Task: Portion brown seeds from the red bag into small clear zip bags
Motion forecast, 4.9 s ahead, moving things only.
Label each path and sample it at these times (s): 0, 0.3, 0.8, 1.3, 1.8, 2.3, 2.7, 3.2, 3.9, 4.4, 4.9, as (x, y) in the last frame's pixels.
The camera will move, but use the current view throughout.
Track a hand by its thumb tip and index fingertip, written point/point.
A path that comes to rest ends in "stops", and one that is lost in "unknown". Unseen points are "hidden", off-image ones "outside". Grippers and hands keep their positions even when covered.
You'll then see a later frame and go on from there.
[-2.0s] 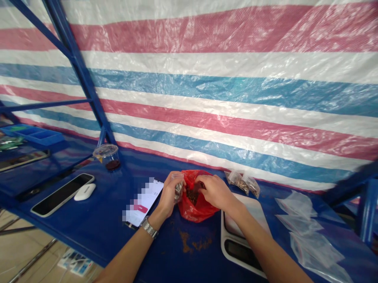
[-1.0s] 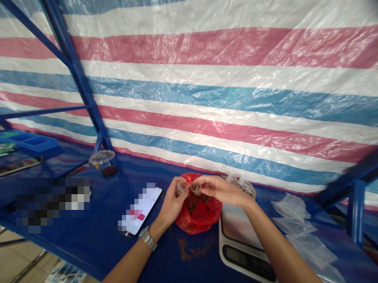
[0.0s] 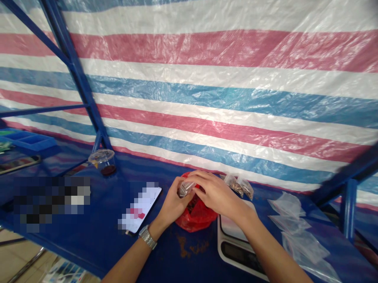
small clear zip bag of seeds: (183, 192) (182, 192) (179, 186) (165, 204) (176, 217) (172, 215) (165, 214) (170, 218) (175, 212) (175, 180) (195, 187)
small clear scoop cup: (188, 186) (188, 185) (199, 186) (195, 197) (196, 215) (202, 214) (197, 207) (196, 200) (195, 199) (203, 187) (208, 183)
left hand: (195, 190)/(190, 184) (195, 189)/(191, 184) (188, 183)/(186, 180) (176, 199)/(172, 197) (187, 211)/(179, 214) (179, 214)/(176, 209) (179, 208)/(171, 208) (182, 208)/(176, 208) (187, 202)/(181, 201) (189, 178)/(181, 177) (204, 192)/(202, 187)
right hand: (194, 187)/(182, 182) (193, 187)/(181, 181) (204, 190)/(194, 186) (202, 201)/(191, 197) (202, 219)/(192, 216) (205, 218)/(207, 222) (204, 213)/(196, 210) (205, 204)/(194, 198) (201, 207)/(189, 202) (208, 193)/(201, 187) (212, 188)/(204, 180)

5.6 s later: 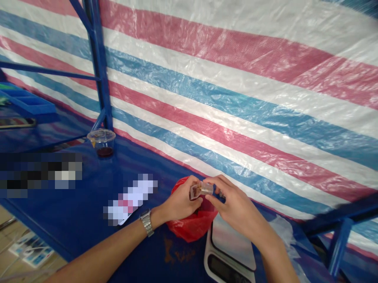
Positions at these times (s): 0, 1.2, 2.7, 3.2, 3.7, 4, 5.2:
small clear zip bag of seeds: (194, 193) (187, 183) (200, 192) (200, 192) (199, 193) (200, 193) (235, 228)
small clear scoop cup: (206, 189) (190, 205) stops
left hand: (204, 201)/(203, 191) (194, 193)/(190, 172) (205, 182)/(203, 186) (203, 179)/(200, 184) (203, 180)/(200, 185) (204, 181)/(199, 185) (207, 201)/(209, 205)
right hand: (209, 194)/(201, 185) (200, 200)/(195, 182) (210, 183)/(207, 177) (211, 181)/(209, 172) (208, 182)/(205, 170) (209, 182)/(206, 169) (241, 209)/(235, 202)

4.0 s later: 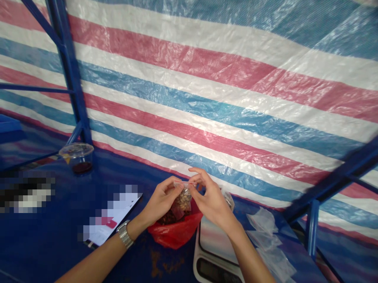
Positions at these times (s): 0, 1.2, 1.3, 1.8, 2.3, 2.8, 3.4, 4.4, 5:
small clear zip bag of seeds: (184, 197) (221, 227) (221, 227) (221, 227) (221, 227) (221, 228) (222, 222) (203, 221) (200, 212)
left hand: (186, 185)/(183, 190) (191, 205)/(194, 208) (190, 202)/(193, 206) (188, 200)/(190, 204) (188, 201)/(190, 206) (196, 220)/(197, 226) (202, 237)/(202, 242) (205, 218)/(200, 227) (199, 209)/(193, 218)
right hand: (191, 185)/(188, 173) (226, 207)/(221, 201) (230, 203)/(224, 200) (235, 203)/(229, 201) (240, 204)/(233, 203) (228, 213)/(224, 212) (230, 208)/(228, 207) (201, 226)/(203, 219) (208, 217)/(208, 204)

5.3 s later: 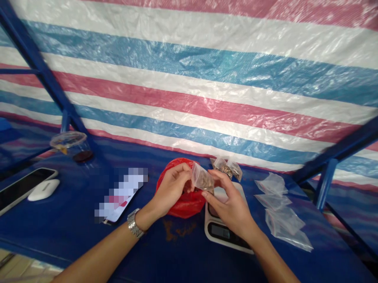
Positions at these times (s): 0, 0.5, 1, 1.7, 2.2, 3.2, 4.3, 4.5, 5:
small clear zip bag of seeds: (203, 179) (202, 181) (205, 181) (209, 174) (209, 178) (203, 188) (208, 191) stops
left hand: (194, 171)/(190, 180) (197, 189)/(204, 170) (197, 186)/(204, 171) (200, 184)/(198, 156) (205, 184)/(211, 169) (205, 177)/(203, 181) (207, 183)/(205, 185) stops
right hand: (204, 190)/(207, 172) (208, 186)/(207, 172) (209, 186)/(206, 173) (214, 181)/(213, 175) (205, 191)/(202, 171) (213, 180)/(210, 182) (213, 180)/(210, 185) (211, 181)/(209, 184) (209, 182)/(206, 185)

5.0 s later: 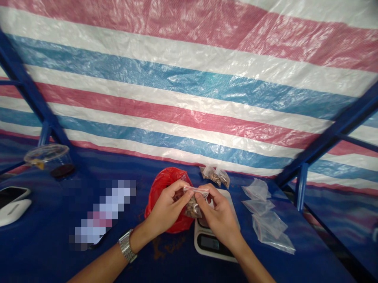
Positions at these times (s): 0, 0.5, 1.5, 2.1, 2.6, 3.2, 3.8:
small clear zip bag of seeds: (195, 203) (194, 203) (219, 204) (219, 204) (219, 204) (218, 201) (213, 183)
left hand: (194, 192)/(194, 195) (194, 194)/(195, 197) (183, 181)/(189, 185) (183, 182)/(188, 188) (184, 183)/(187, 189) (186, 185)/(189, 190) (188, 189)/(192, 196)
right hand: (196, 193)/(194, 196) (197, 193)/(197, 200) (231, 175)/(229, 176) (225, 181)/(220, 180) (223, 186)/(218, 184) (218, 190)/(214, 189) (221, 182)/(221, 183)

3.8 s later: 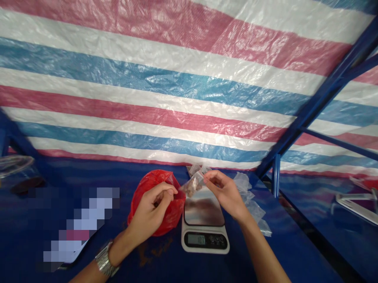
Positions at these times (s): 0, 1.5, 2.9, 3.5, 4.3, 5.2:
small clear zip bag of seeds: (194, 182) (170, 194) (177, 196) (186, 181) (204, 194) (205, 194)
left hand: (171, 191)/(175, 197) (165, 185)/(164, 191) (170, 195)/(170, 188) (169, 189)/(165, 173) (155, 188)/(162, 186) (159, 188)/(172, 186)
right hand: (203, 180)/(204, 181) (173, 206)/(178, 180) (181, 198)/(175, 187) (187, 189)/(191, 188) (212, 197)/(200, 190) (222, 181)/(212, 177)

